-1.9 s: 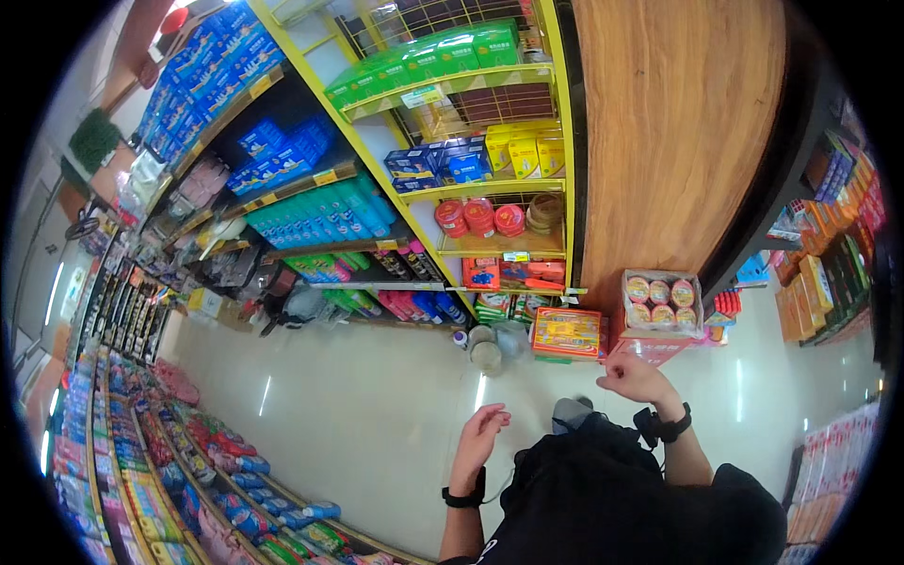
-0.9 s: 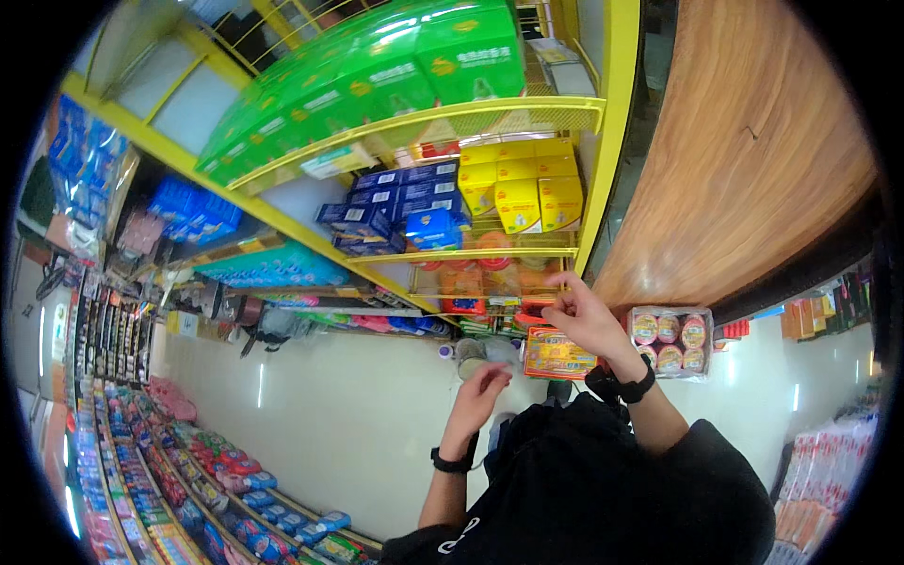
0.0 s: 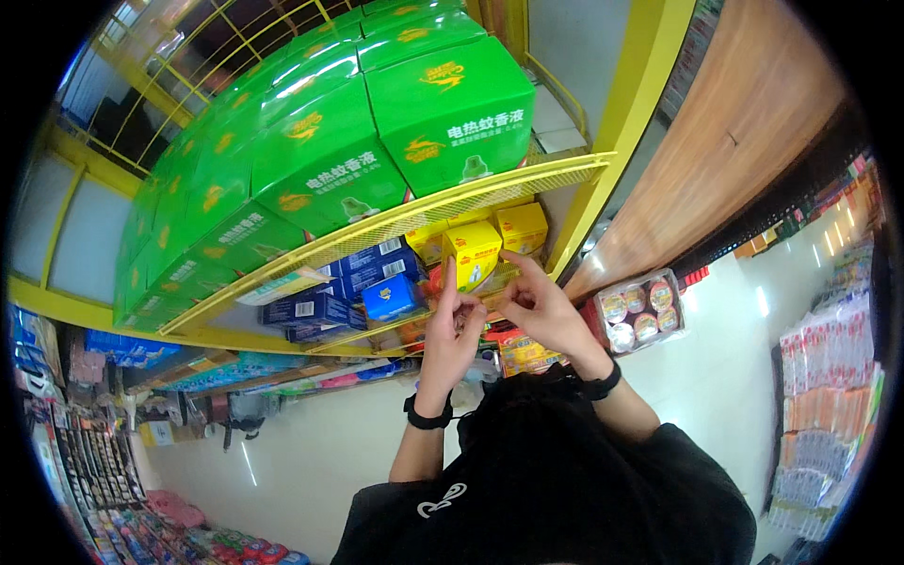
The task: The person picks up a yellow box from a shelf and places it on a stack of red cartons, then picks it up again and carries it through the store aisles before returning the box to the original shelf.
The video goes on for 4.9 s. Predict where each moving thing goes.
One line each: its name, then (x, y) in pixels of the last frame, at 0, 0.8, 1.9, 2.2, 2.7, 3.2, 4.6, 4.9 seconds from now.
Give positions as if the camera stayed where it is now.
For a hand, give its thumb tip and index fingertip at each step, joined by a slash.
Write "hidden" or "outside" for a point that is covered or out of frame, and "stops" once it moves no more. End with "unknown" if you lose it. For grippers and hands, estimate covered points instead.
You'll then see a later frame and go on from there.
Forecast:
small yellow box: (472, 254) (560, 365) (738, 468) (739, 488) (785, 434) (798, 392) (824, 297) (828, 281)
left hand: (481, 308)/(447, 260) (549, 369)/(553, 323) (726, 498)/(771, 451) (738, 504)/(774, 479) (801, 436)/(821, 421) (824, 389)/(838, 370) (849, 290)/(844, 283) (853, 276)/(849, 269)
right hand: (501, 306)/(501, 255) (573, 413)/(604, 364) (737, 511)/(773, 474) (741, 519)/(767, 498) (797, 452)/(814, 438) (813, 403)/(808, 395) (847, 298)/(847, 294) (852, 282)/(852, 280)

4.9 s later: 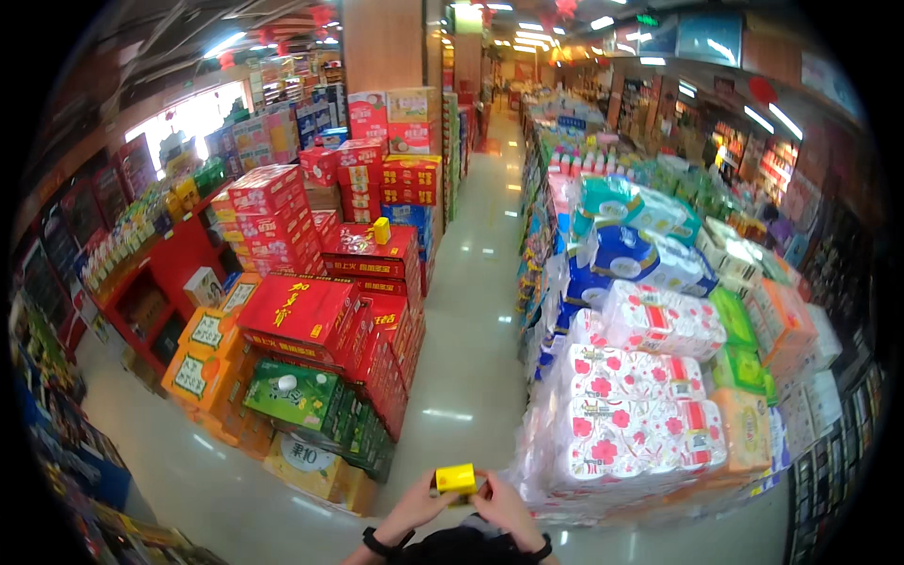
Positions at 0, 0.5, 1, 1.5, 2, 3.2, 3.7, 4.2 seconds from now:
small yellow box: (455, 480) (425, 403) (429, 359) (466, 304) (466, 304) (496, 343) (484, 312) (455, 245)
left hand: (458, 493)/(447, 471) (428, 379)/(414, 360) (426, 319)/(419, 312) (427, 278)/(431, 277) (435, 271)/(436, 274) (468, 320)/(471, 321) (463, 304)/(465, 305) (455, 254)/(447, 255)
right hand: (470, 497)/(476, 472) (435, 376)/(441, 359) (438, 313)/(440, 308) (439, 272)/(437, 274) (496, 274)/(499, 281) (483, 343)/(491, 356) (479, 320)/(495, 318) (463, 253)/(460, 242)

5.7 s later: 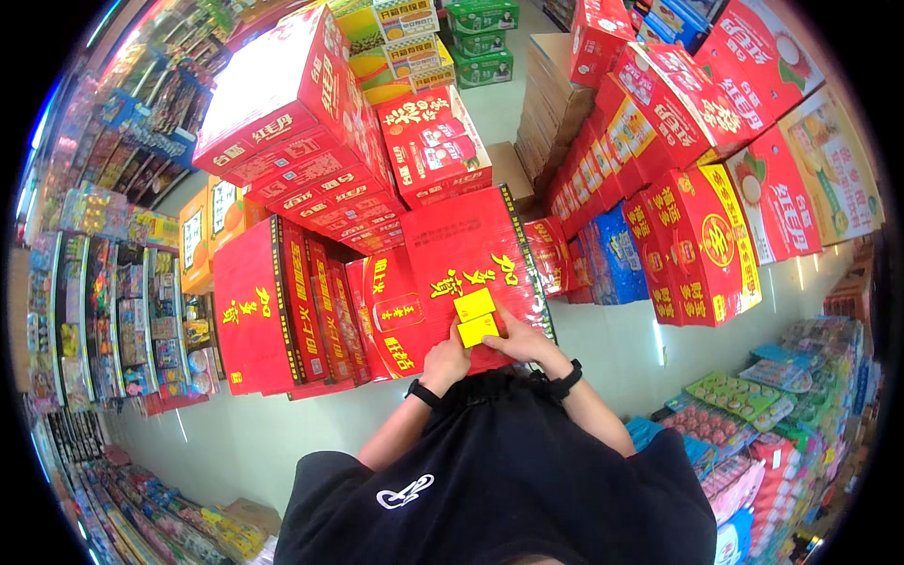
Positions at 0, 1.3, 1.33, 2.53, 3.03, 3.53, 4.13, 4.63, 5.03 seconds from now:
small yellow box: (479, 331) (448, 350) (448, 350) hidden hidden hidden hidden hidden hidden
left hand: (468, 346)/(449, 319) (307, 472)/(307, 470) (303, 481)/(303, 480) (200, 511)/(205, 522) (175, 517)/(179, 527) (148, 499)/(152, 506) (158, 518)/(161, 525) (142, 494)/(144, 499) (129, 479)/(131, 485)
right hand: (484, 340)/(495, 295) (386, 407)/(391, 403) (372, 417)/(376, 413) (215, 479)/(210, 471) (176, 481)/(171, 475) (151, 487)/(147, 481) (146, 512)/(144, 508) (137, 494)/(135, 489) (122, 474)/(120, 470)

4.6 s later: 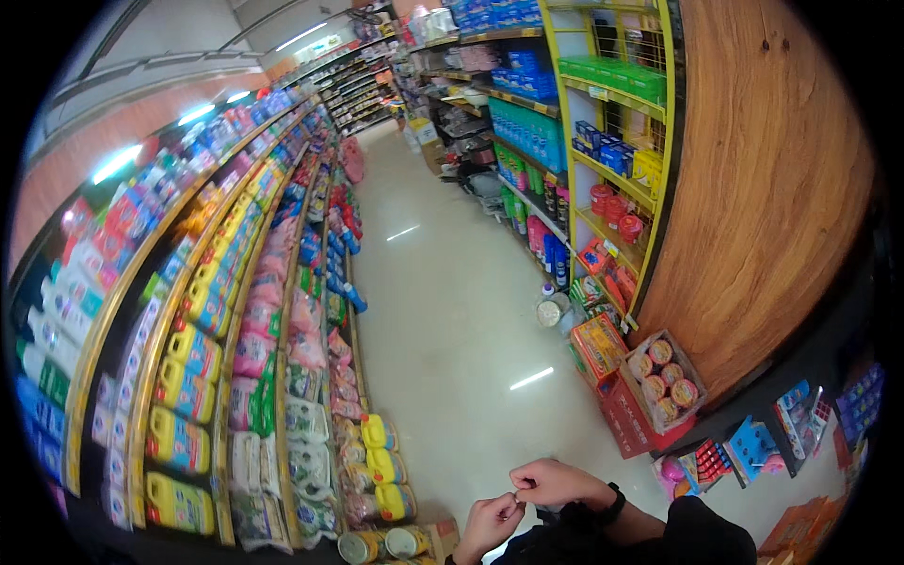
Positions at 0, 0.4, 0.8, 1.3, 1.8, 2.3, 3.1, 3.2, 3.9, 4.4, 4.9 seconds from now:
small yellow box: hidden (656, 181) (656, 181) (656, 181) (656, 181) (656, 181) (649, 179) (651, 180) (617, 184) (598, 256) (572, 362)
left hand: (522, 503)/(504, 512) (508, 393)/(489, 401) (447, 309)/(430, 316) (481, 275)/(467, 272) (523, 237)/(512, 233) (575, 223)/(566, 216) (628, 187)/(635, 182) (634, 187)/(644, 180) (603, 203)/(613, 194) (598, 273)/(615, 270) (586, 370)/(603, 391)
right hand: (520, 492)/(534, 485) (518, 361)/(531, 357) (494, 292)/(504, 293) (530, 270)/(537, 273) (583, 220)/(589, 219) (630, 207)/(663, 214) (639, 207)/(664, 215) (640, 207)/(668, 213) (615, 212)/(619, 217) (589, 279)/(594, 291) (567, 369)/(557, 388)

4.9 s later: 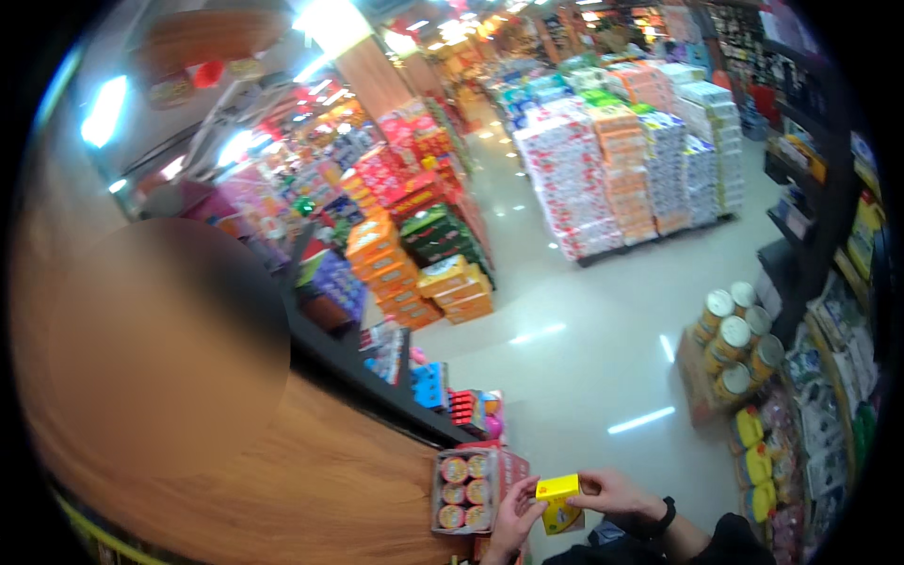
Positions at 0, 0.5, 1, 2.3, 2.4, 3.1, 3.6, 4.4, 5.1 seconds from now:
small yellow box: (559, 503) (686, 422) (613, 307) (531, 192) (527, 190) (480, 175) (483, 158) (484, 146) (467, 145)
left hand: (545, 501)/(538, 479) (620, 504)/(597, 508) (586, 431)/(595, 434) (529, 283)/(531, 277) (526, 279)/(528, 273) (497, 254)/(500, 251) (483, 218)/(485, 218) (484, 150)/(484, 150) (469, 150)/(465, 149)
right hand: (566, 502)/(581, 494) (693, 423)/(695, 424) (621, 310)/(628, 315) (538, 197)/(548, 198) (533, 194)/(542, 194) (485, 178)/(494, 177) (488, 161)/(494, 161) (489, 150)/(493, 150) (470, 145)/(475, 147)

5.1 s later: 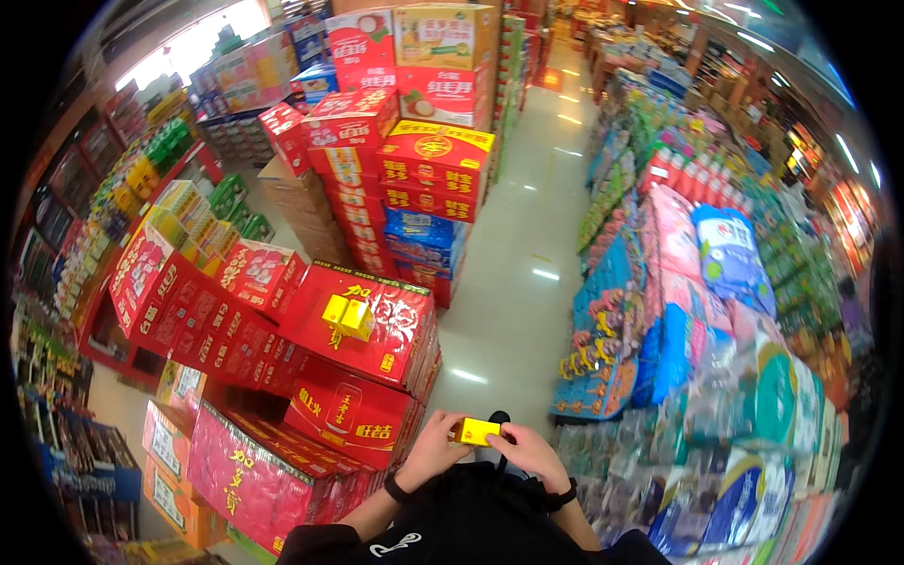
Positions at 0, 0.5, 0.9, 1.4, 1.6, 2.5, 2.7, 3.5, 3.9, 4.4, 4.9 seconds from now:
small yellow box: (479, 432) (416, 354) (382, 333) (371, 328) (368, 332) (373, 324) (373, 324) hidden hidden hidden hidden
left hand: (471, 447)/(468, 417) (425, 368)/(401, 352) (392, 342)/(375, 345) (378, 339)/(362, 344) (376, 346)/(361, 350) (391, 374)/(371, 380) (417, 454)/(403, 455) outside outside outside outside
right hand: (489, 437)/(499, 442) (425, 354)/(443, 349) (388, 330)/(400, 324) (380, 325)/(390, 320) (376, 328)/(387, 323) (420, 311)/(418, 308) (423, 348)/(424, 334) (428, 564)/(416, 555) outside outside outside

